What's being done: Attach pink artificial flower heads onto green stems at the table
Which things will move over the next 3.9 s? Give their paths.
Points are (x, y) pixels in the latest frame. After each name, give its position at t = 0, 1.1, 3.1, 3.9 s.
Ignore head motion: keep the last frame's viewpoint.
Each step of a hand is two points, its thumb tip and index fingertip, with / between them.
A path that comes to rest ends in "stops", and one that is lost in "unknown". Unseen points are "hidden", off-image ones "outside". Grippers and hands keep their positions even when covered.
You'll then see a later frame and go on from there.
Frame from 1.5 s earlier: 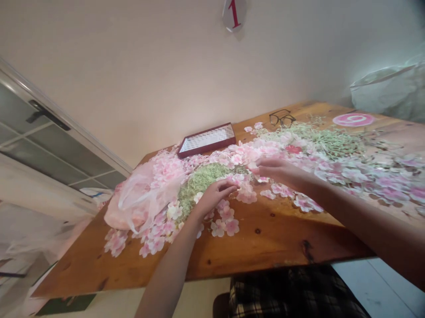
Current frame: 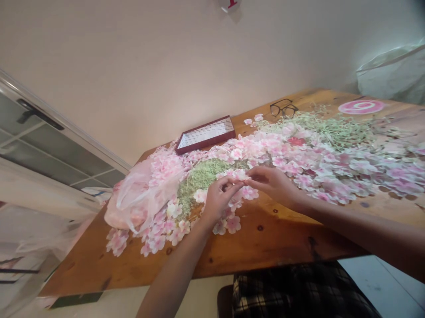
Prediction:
left hand: (242, 184)/(241, 187) (240, 185)/(239, 175) (221, 174)/(227, 176) (223, 175)/(230, 178)
right hand: (246, 181)/(249, 184) (241, 187)/(241, 181) (376, 96)/(380, 97) (364, 92)/(367, 89)

